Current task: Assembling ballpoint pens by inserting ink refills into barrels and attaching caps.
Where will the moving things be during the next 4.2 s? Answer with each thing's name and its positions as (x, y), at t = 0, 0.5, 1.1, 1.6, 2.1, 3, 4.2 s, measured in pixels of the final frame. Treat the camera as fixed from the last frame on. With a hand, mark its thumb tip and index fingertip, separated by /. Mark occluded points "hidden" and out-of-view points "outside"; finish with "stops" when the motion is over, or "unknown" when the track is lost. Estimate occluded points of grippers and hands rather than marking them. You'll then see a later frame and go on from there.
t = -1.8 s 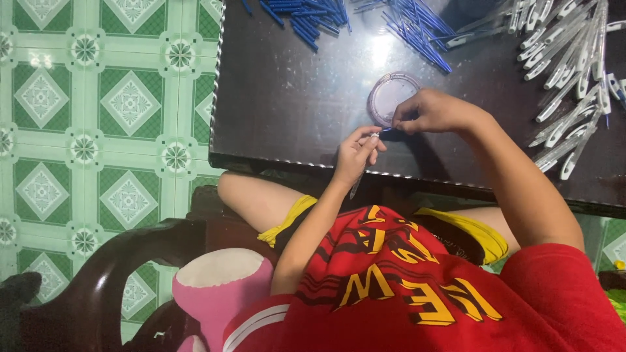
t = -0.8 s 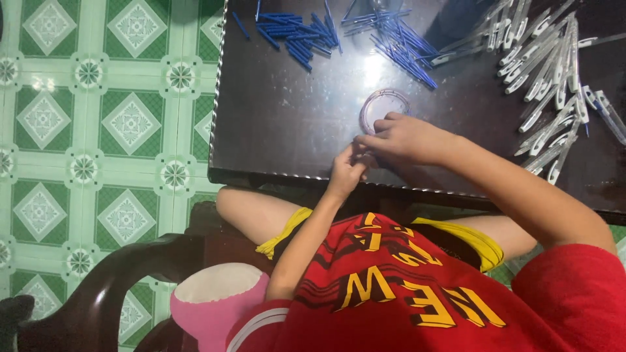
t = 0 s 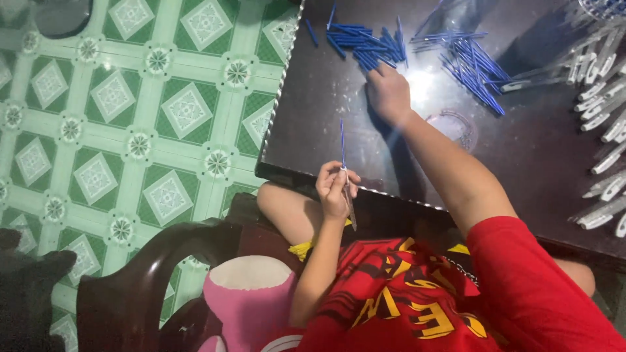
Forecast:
clear pen barrel with white clip: (349, 198) (372, 205) (392, 198) (382, 198) (385, 199) (425, 215) (434, 248)
thin blue ink refill: (342, 145) (394, 154) (425, 175) (422, 181) (435, 187) hidden hidden
blue tubular pen cap: hidden (434, 149) (477, 157) (468, 169) (478, 176) (446, 213) (473, 204)
left hand: (343, 171)/(342, 166) (379, 183)/(380, 176) (399, 195)/(403, 190) (395, 196)/(400, 191) (398, 201)/(404, 195) (439, 217)/(444, 201) (448, 249)/(466, 202)
right hand: (370, 82)/(374, 82) (444, 160)/(435, 144) (503, 166)/(489, 162) (506, 169)/(483, 171) (515, 168)/(492, 175) (445, 247)/(464, 177) (472, 204)/(468, 192)

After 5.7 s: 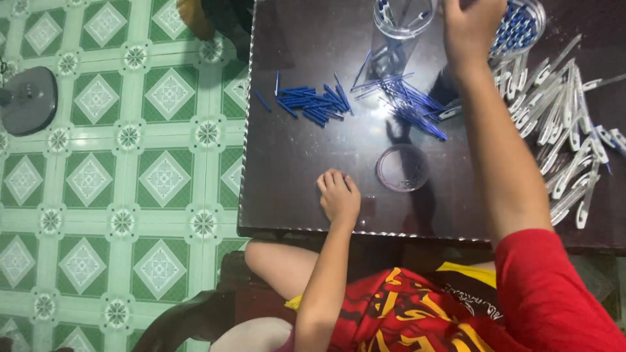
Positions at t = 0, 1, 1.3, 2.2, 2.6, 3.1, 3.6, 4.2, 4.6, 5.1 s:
thin blue ink refill: hidden (464, 162) (539, 230) (486, 222) (452, 218) (371, 197) (380, 197) (352, 190) (362, 193) (348, 192)
clear pen barrel with white clip: hidden hidden hidden (437, 190) hidden hidden hidden (360, 255) (372, 261) (371, 264)
tiny metal spring: hidden hidden hidden hidden hidden hidden hidden (399, 165) (374, 224) (376, 224)
left hand: (348, 177)/(345, 179) (363, 162)/(359, 156) (442, 122)/(440, 110) (430, 194)/(433, 188) (416, 215)/(421, 209) (366, 214)/(377, 214) (373, 213)/(372, 243) (353, 204)/(364, 206) (361, 207)/(374, 213) (352, 204)/(363, 212)
right hand: (450, 2)/outside (487, 180)/(491, 175) (549, 263)/(559, 252) (520, 236)/(512, 228) (494, 228)/(484, 220) (407, 176)/(404, 167) (409, 172)/(405, 171) (405, 174)/(401, 166) (378, 228)/(380, 226) (371, 239)/(367, 229)

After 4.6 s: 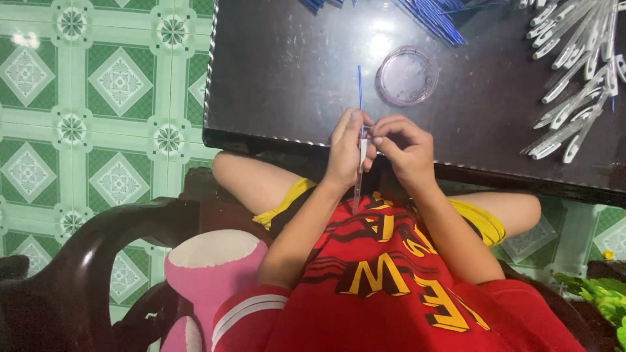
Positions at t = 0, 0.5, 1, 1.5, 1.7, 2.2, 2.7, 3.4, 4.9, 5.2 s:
thin blue ink refill: (360, 96) (343, 97) (326, 108) (358, 120) (360, 124) (348, 133) (354, 135) (361, 138) (341, 128) (357, 126)
clear pen barrel with white clip: (360, 174) (358, 178) (356, 158) (370, 160) (371, 165) (381, 161) (379, 162) (381, 183) (374, 177) (378, 177)
tiny metal spring: (370, 132) (371, 134) (371, 136) (372, 138) (376, 144) hidden hidden hidden hidden hidden
left hand: (357, 112)/(370, 123) (345, 112)/(356, 123) (331, 122)/(344, 128) (359, 139)/(362, 136) (377, 139)/(373, 138) (360, 138)/(358, 144) (361, 139)/(360, 144) (369, 147)/(371, 156) (343, 124)/(367, 120) (368, 129)/(386, 125)
right hand: (373, 136)/(376, 134) (363, 150)/(360, 137) (365, 151)/(361, 149) (380, 140)/(376, 136) (375, 146)/(374, 142) (394, 144)/(386, 142) (394, 142)/(383, 141) (375, 166)/(371, 155) (372, 170)/(368, 163) (374, 163)/(372, 152)

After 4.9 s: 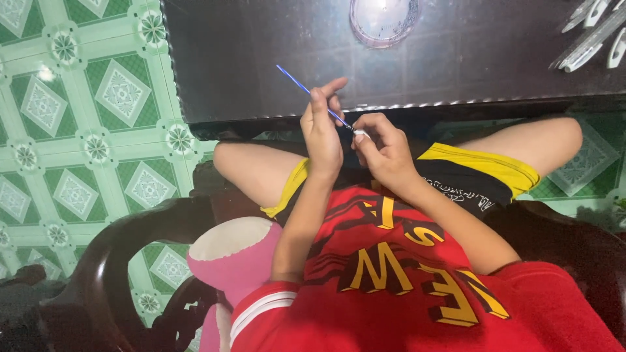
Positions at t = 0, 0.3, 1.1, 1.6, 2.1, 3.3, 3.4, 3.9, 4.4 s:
thin blue ink refill: (313, 97) (332, 90) (478, 84) (476, 102) (480, 100) (454, 80) (431, 61) hidden hidden
clear pen barrel with white clip: (364, 143) (369, 141) (454, 128) (469, 125) (469, 130) (450, 119) (440, 103) (405, 91) (405, 91)
blue tubular pen cap: hidden hidden hidden hidden hidden outside outside (356, 39) (374, 42)
left hand: (313, 93)/(342, 80) (344, 91)/(366, 80) (501, 56)/(510, 48) (484, 39)/(490, 26) (370, 25)/(369, 12) outside outside (352, 44)/(357, 34) (373, 53)/(352, 20)
right hand: (359, 135)/(353, 129) (362, 127)/(357, 115) (469, 96)/(479, 81) (481, 89)/(491, 77) (480, 94)/(488, 76) (456, 78)/(463, 65) (432, 69)/(435, 53) (395, 85)/(386, 74) (400, 83)/(392, 72)

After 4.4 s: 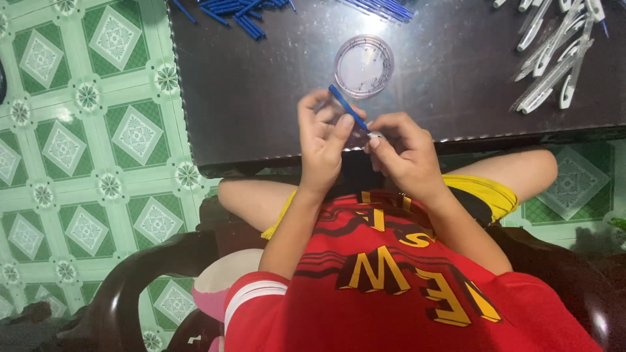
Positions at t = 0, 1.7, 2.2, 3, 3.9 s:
clear pen barrel with white clip: (379, 145) outside hidden hidden hidden
left hand: (348, 118)/(331, 93) (306, 83)/(293, 79) (306, 91)/(294, 85) (304, 88)/(292, 82) (343, 109)/(339, 99)
right hand: (374, 139)/(367, 130) outside outside outside (430, 107)/(439, 101)

